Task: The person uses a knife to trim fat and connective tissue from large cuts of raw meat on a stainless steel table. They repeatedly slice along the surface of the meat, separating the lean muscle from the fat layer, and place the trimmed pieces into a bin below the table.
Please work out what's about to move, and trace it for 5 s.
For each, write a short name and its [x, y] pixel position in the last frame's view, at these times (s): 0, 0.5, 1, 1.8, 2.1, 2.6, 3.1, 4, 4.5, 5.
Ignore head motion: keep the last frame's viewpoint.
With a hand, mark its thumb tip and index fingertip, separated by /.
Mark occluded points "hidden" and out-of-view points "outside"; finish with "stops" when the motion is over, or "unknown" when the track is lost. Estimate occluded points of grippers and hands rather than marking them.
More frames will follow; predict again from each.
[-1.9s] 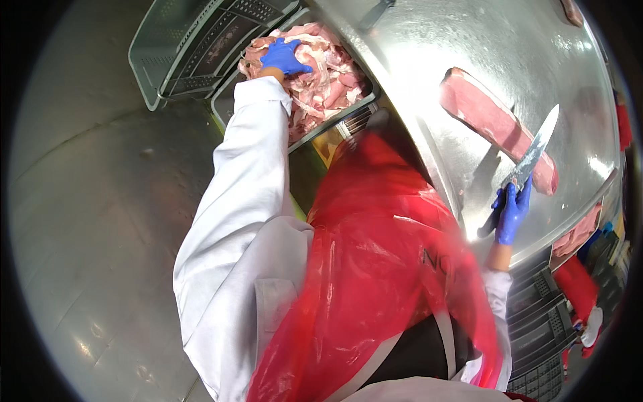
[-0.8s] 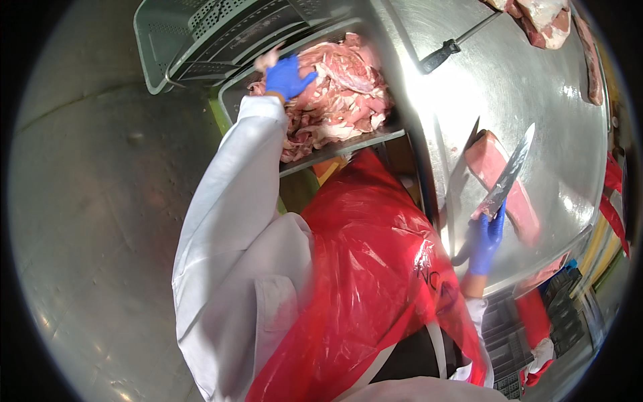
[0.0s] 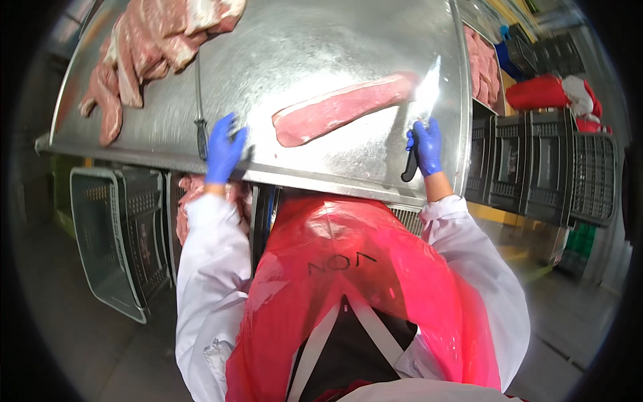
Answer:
large black-handled knife: [421, 116] [460, 178] [443, 124] [411, 154] [440, 129] [410, 130] [394, 122] [403, 111] [392, 121] [379, 103]
lean pink pork loin: [345, 107] [358, 98] [348, 103] [346, 111] [347, 107] [352, 116] [353, 113] [345, 115] [349, 114] [352, 115]
left hand: [243, 130]/[234, 115] [392, 89]/[374, 78] [395, 98]/[385, 87] [330, 121]/[308, 106] [400, 101]/[386, 94] [381, 92]/[373, 94] [384, 86]/[376, 87] [357, 95]/[359, 87] [364, 82]/[367, 80] [374, 76]/[378, 75]
right hand: [416, 122]/[417, 117] [450, 189]/[454, 184] [441, 136]/[444, 128] [415, 168]/[418, 141] [438, 141]/[449, 123] [414, 137]/[413, 115] [398, 132]/[397, 109] [405, 119]/[413, 98] [401, 128]/[398, 102] [381, 110]/[388, 89]

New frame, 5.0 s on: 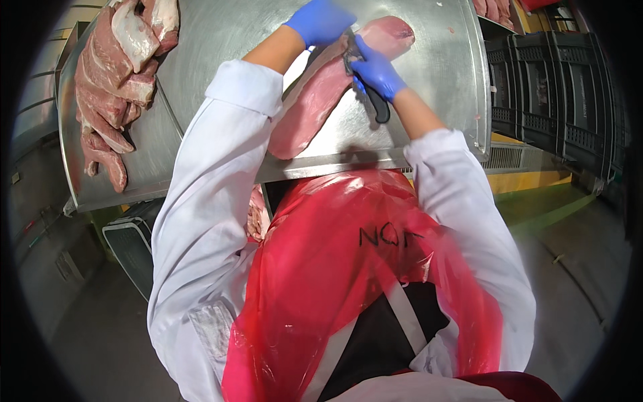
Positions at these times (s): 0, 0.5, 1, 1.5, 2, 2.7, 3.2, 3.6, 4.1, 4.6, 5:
large black-handled knife: [354, 58] [345, 120] [325, 67] [327, 128] [295, 115] [400, 32] [403, 37] [414, 81] [421, 53] [383, 49] [372, 50]
lean pink pork loin: [330, 80] [318, 86] [322, 91] [317, 88] [315, 88] [331, 76] [351, 70] [345, 77] [340, 75] [341, 80] [335, 74]
thin strip of fat trimming: hidden [296, 48] [315, 68] [291, 79] hidden hidden hidden hidden hidden hidden hidden
left hand: [336, 29]/[341, 26] [265, 24]/[268, 18] [309, 59]/[312, 48] [290, 57]/[291, 56] [144, 66]/[143, 52] [315, 61]/[301, 50] [371, 32]/[364, 33] [361, 33]/[355, 36] [363, 36]/[355, 39] [364, 32]/[357, 39] [363, 22]/[360, 25]
right hand: [358, 66]/[360, 37] [359, 144]/[354, 112] [329, 79]/[333, 50] [332, 132]/[328, 100] [311, 125]/[296, 97] [396, 37]/[406, 32] [398, 46]/[414, 32] [421, 95]/[414, 63] [422, 67]/[433, 40] [391, 62]/[383, 35] [375, 62]/[376, 39]

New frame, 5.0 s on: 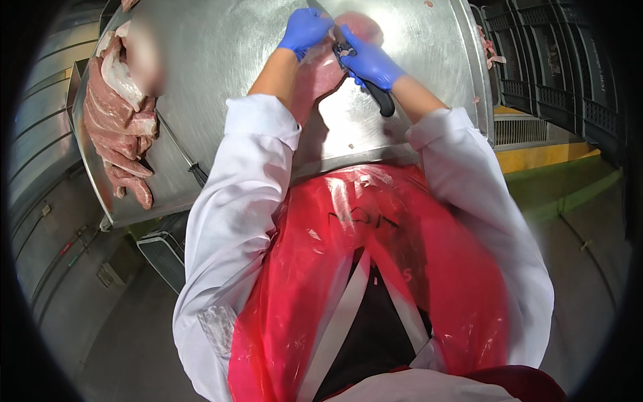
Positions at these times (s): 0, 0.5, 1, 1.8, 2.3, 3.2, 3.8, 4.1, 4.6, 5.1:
large black-handled knife: [342, 50] [348, 128] [317, 42] [307, 112] [307, 133] [262, 181] [324, 121] [366, 145] [466, 115] [492, 119]
lean pink pork loin: [315, 78] [302, 91] [311, 85] [295, 92] [276, 101] [283, 98] [300, 87] [327, 61] [327, 61] [322, 74]
cut half of pork loin: hidden hidden hidden hidden hidden hidden [262, 113] [233, 111] hidden hidden
long strip of meat trimming: hidden [272, 44] [302, 51] [260, 75] [216, 124] [184, 264] hidden hidden hidden hidden
left hand: [329, 20]/[327, 24] [242, 30]/[246, 34] [291, 51]/[290, 38] [237, 49]/[235, 40] [175, 98]/[173, 89] [165, 324]/[161, 321] [271, 116]/[251, 99] [235, 105]/[222, 97] unknown
right hand: [346, 64]/[346, 36] [366, 153]/[357, 113] [324, 56]/[320, 26] [303, 110]/[293, 84] [309, 136]/[292, 110] [272, 185]/[250, 168] [344, 135]/[320, 103] [389, 167]/[380, 137] [468, 145]/[479, 113] [493, 151]/[502, 125]

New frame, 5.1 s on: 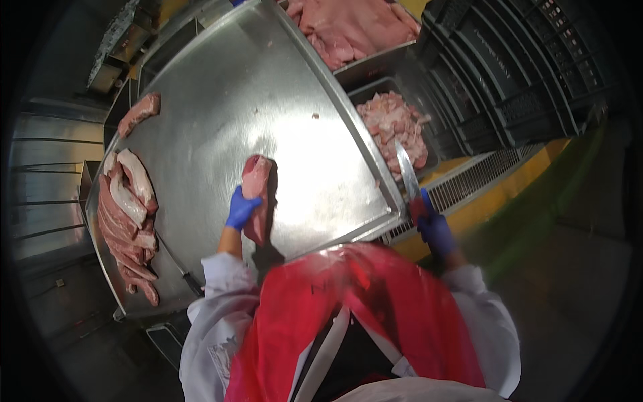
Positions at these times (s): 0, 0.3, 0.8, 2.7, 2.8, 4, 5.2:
large black-handled knife: [412, 191] [401, 171] [368, 174] [312, 163] [303, 165] [221, 172] [228, 215]
lean pink pork loin: [258, 199] [281, 89] hidden hidden hidden hidden hidden
pork loin with white fat cap: hidden hidden hidden [222, 220] [220, 217] [213, 208] [218, 217]
left hand: [262, 203]/[250, 187] [273, 67]/[279, 64] [211, 168]/[195, 162] [199, 180]/[178, 181] [199, 175]/[179, 175] [196, 163]/[187, 151] [216, 214]/[202, 201]
right hand: [420, 221]/[426, 192] [410, 196]/[413, 173] [382, 192]/[380, 165] [317, 181]/[319, 167] [305, 177]/[307, 163] [207, 162]/[204, 144] [232, 222]/[227, 199]

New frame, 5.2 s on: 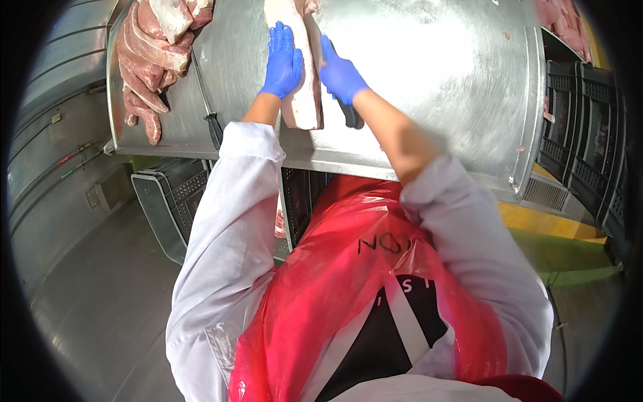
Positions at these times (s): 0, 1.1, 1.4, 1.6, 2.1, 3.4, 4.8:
large black-handled knife: [320, 58] [485, 159] [455, 102] [381, 61] [280, 59] [324, 172] [434, 87]
pork loin with white fat cap: [299, 55] [284, 54] [289, 60] [288, 65] [280, 72] [249, 88] [249, 88]
long strip of meat trimming: hidden hidden hidden hidden hidden [192, 228] [234, 195]
left hand: [300, 50]/[287, 26] [267, 66]/[281, 61] [275, 62]/[270, 66] [273, 52]/[269, 57] [263, 52]/[265, 55] [157, 259]/[151, 252] [286, 117]/[254, 109]
right hand: [324, 70]/[328, 38] [479, 189]/[497, 152] [463, 131]/[467, 88] [391, 76]/[386, 35] [292, 61]/[280, 43] [354, 168]/[320, 152] [443, 111]/[441, 66]

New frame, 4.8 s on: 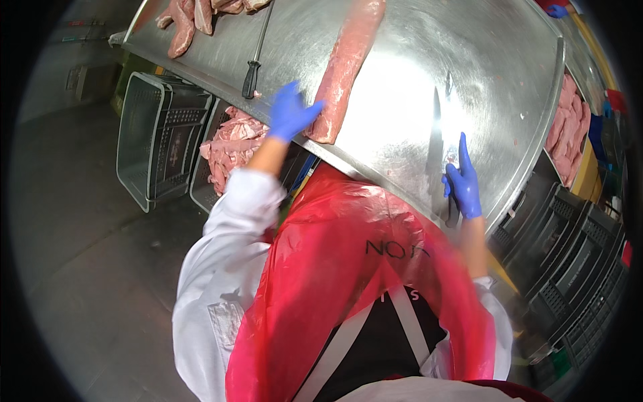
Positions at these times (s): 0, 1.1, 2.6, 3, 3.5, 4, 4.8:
large black-handled knife: [451, 149] [477, 170] [475, 155] [463, 157] [446, 157] [473, 174] [438, 130]
pork loin with white fat cap: [349, 58] [434, 111] [454, 127] [450, 127] [456, 129] [441, 112] [434, 100]
left hand: [322, 106]/[296, 83] [368, 103]/[364, 67] [469, 126]/[464, 117] [475, 124]/[469, 115] [484, 109]/[482, 113] [418, 98]/[431, 81] [482, 144]/[482, 133]
right hand: [449, 168]/[463, 138] [466, 181]/[491, 168] [467, 170]/[484, 154] [460, 169]/[476, 147] [444, 162]/[460, 139] [469, 170]/[491, 154] [430, 148]/[436, 138]

